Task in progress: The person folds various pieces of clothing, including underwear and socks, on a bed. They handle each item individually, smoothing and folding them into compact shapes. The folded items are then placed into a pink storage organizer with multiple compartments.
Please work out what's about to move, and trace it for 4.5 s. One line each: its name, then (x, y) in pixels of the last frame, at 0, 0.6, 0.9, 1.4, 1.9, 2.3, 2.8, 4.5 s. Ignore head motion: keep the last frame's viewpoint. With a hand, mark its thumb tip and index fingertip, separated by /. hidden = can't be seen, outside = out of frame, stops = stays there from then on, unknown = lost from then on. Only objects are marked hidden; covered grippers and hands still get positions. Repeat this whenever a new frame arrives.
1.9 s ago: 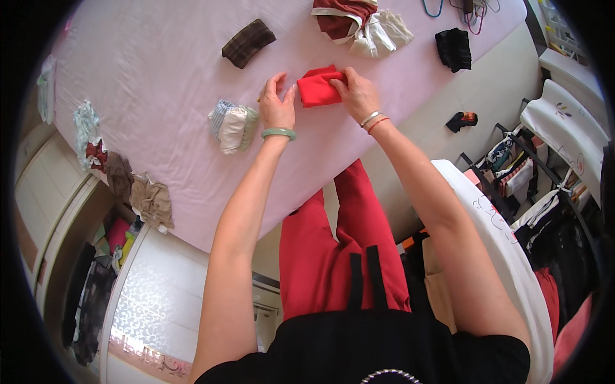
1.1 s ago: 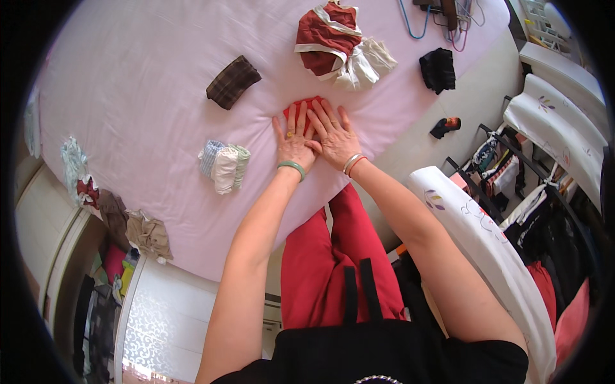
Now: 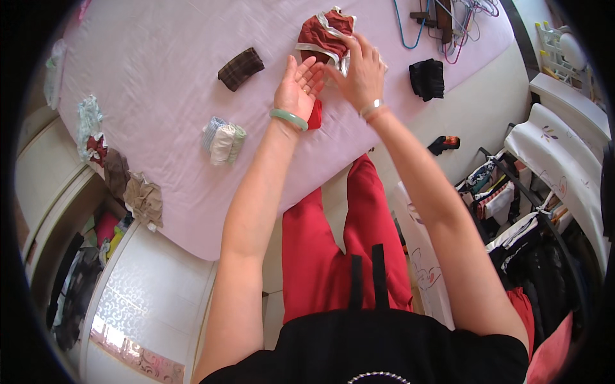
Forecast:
rust-red underwear with cream trim: (326, 38) (304, 70) (326, 96) (308, 111) (304, 117) (323, 121) (337, 107) (277, 189)
left hand: (289, 56)/(313, 59) (303, 70)/(309, 69) (325, 115)/(325, 109) (285, 119)/(277, 113) (274, 107)/(279, 100) (269, 141)/(264, 139) (312, 164)/(301, 127) (249, 205)/(241, 192)
right hand: (335, 60)/(341, 53) (330, 116)/(333, 111) (345, 81)/(346, 82) (328, 111)/(326, 107) (330, 88)/(327, 85) (382, 105)/(385, 94) (399, 59)/(391, 38) (292, 183)/(290, 169)

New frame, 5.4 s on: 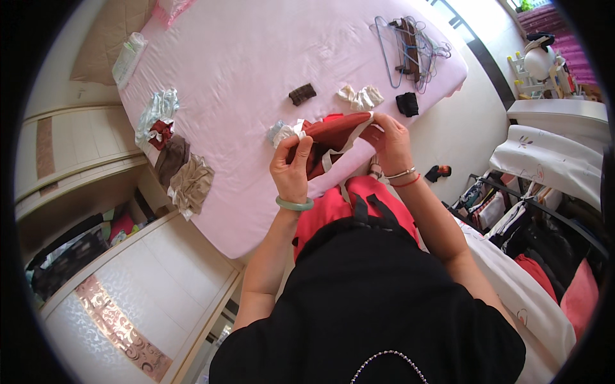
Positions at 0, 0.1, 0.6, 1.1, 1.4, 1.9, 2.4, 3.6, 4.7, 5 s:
rust-red underwear with cream trim: (332, 140) (334, 143) (339, 157) (335, 153) (364, 149) (379, 153) (363, 138) (377, 133) (373, 127) (375, 173)
left hand: (310, 139)/(307, 140) (310, 136)/(307, 137) (333, 134)/(332, 129) (282, 134)/(277, 113) (310, 153)/(332, 149) (330, 152)/(358, 150) (308, 133)/(317, 126) (288, 102)/(332, 100) (359, 123)/(352, 66) (393, 162)/(434, 122)
right hand: (374, 116)/(362, 116) (378, 115)/(361, 116) (359, 136)/(372, 113) (398, 112)/(385, 109) (400, 118)/(391, 111) (421, 116)/(409, 106) (432, 101)/(417, 95) (451, 109)/(437, 97) (412, 128)/(412, 100) (398, 156)/(390, 91)

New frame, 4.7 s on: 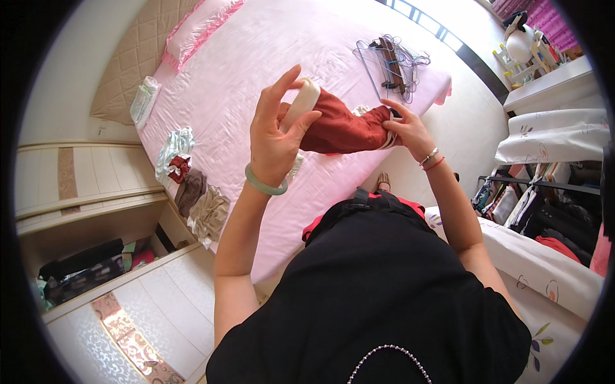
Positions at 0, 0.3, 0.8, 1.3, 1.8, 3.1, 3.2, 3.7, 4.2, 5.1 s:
rust-red underwear with cream trim: (341, 125) (337, 153) (349, 133) (365, 159) (363, 135) (351, 131) (348, 131) (353, 132) (357, 127) (371, 136)
left hand: (316, 116)/(298, 74) (347, 139)/(363, 95) (313, 132)/(334, 117) (336, 152)/(333, 157) (318, 117)/(322, 102) (344, 135)/(357, 121) (339, 134)/(357, 121) (348, 131)/(358, 117) (352, 135)/(361, 120) (379, 151)/(362, 114)
right hand: (385, 125)/(382, 101) (357, 138)/(343, 90) (360, 142)/(356, 130) (368, 147)/(362, 122) (368, 133)/(369, 116) (371, 153)/(365, 129) (369, 160)/(354, 138) (368, 160)/(369, 143) (374, 146)/(374, 126) (390, 138)/(381, 132)

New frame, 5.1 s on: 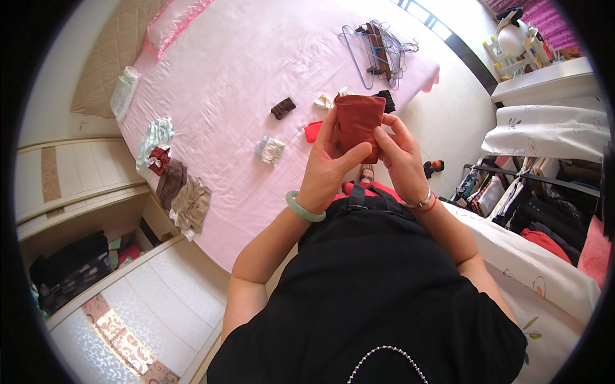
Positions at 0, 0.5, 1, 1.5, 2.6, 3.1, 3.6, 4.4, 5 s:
rust-red underwear with cream trim: (358, 126) (373, 139) (356, 135) (297, 152) (297, 156) (297, 156) (295, 150) stops
cream satin underwear: (329, 100) (329, 100) (329, 100) (329, 100) (329, 100) (329, 100) (333, 105) (335, 133) (346, 132)
left hand: (367, 142)/(349, 102) (375, 143)/(365, 116) (355, 143)/(347, 130) (297, 158)/(293, 160) (298, 161)/(289, 165) (295, 161)/(290, 171) (333, 118)/(340, 123) (336, 143)/(337, 141) (326, 144)/(329, 144)
right hand: (379, 128)/(369, 120) (379, 146)/(368, 110) (361, 134)/(357, 115) (302, 147)/(299, 137) (315, 133)/(311, 124) (332, 120)/(332, 113) (347, 103)/(343, 95) (350, 136)/(353, 133) (366, 133)/(363, 138)

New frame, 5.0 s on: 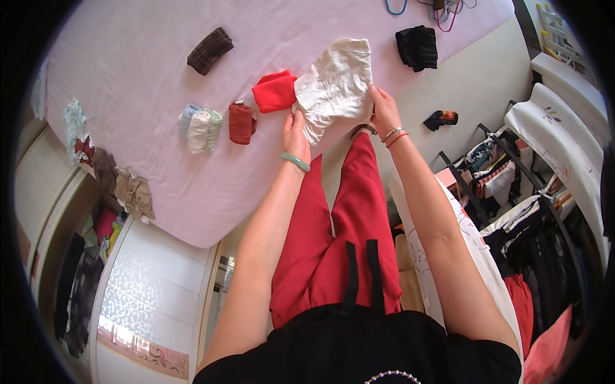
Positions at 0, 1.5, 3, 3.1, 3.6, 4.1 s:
cream satin underwear: (334, 87) (322, 57) (324, 32) (318, 38) (319, 59) (326, 65)
left hand: (296, 108)/(302, 102) (278, 58)/(288, 46) (285, 53)/(276, 54) (286, 64)/(282, 68) (298, 86)/(298, 83) (307, 74)/(313, 64)
right hand: (369, 86)/(362, 88) (379, 35)/(369, 24) (310, 73)/(300, 46) (304, 77)/(293, 51) (331, 104)/(323, 92) (341, 110)/(333, 102)

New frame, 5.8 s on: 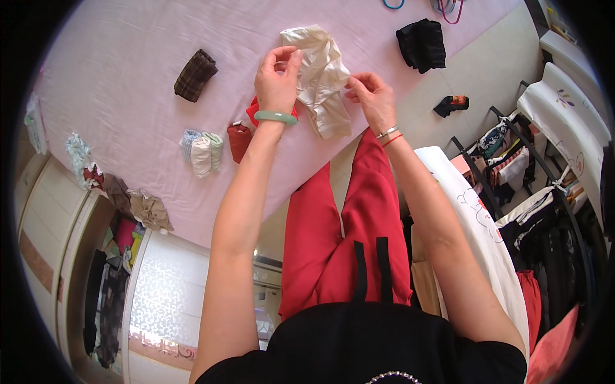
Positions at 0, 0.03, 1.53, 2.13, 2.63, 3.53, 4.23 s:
cream satin underwear: (321, 79) (323, 79) (316, 78) (320, 81) (319, 80) (316, 69) (307, 62)
left hand: (306, 54)/(295, 51) (310, 61)/(295, 52) (307, 110)/(322, 87) (324, 116)/(314, 105) (328, 116)/(317, 100) (312, 80)/(304, 71) (297, 59)/(292, 64)
right hand: (350, 79)/(348, 82) (352, 81)/(350, 84) (345, 124)/(336, 117) (345, 116)/(344, 99) (340, 103)/(335, 95) (332, 69)/(336, 57) (315, 86)/(311, 52)

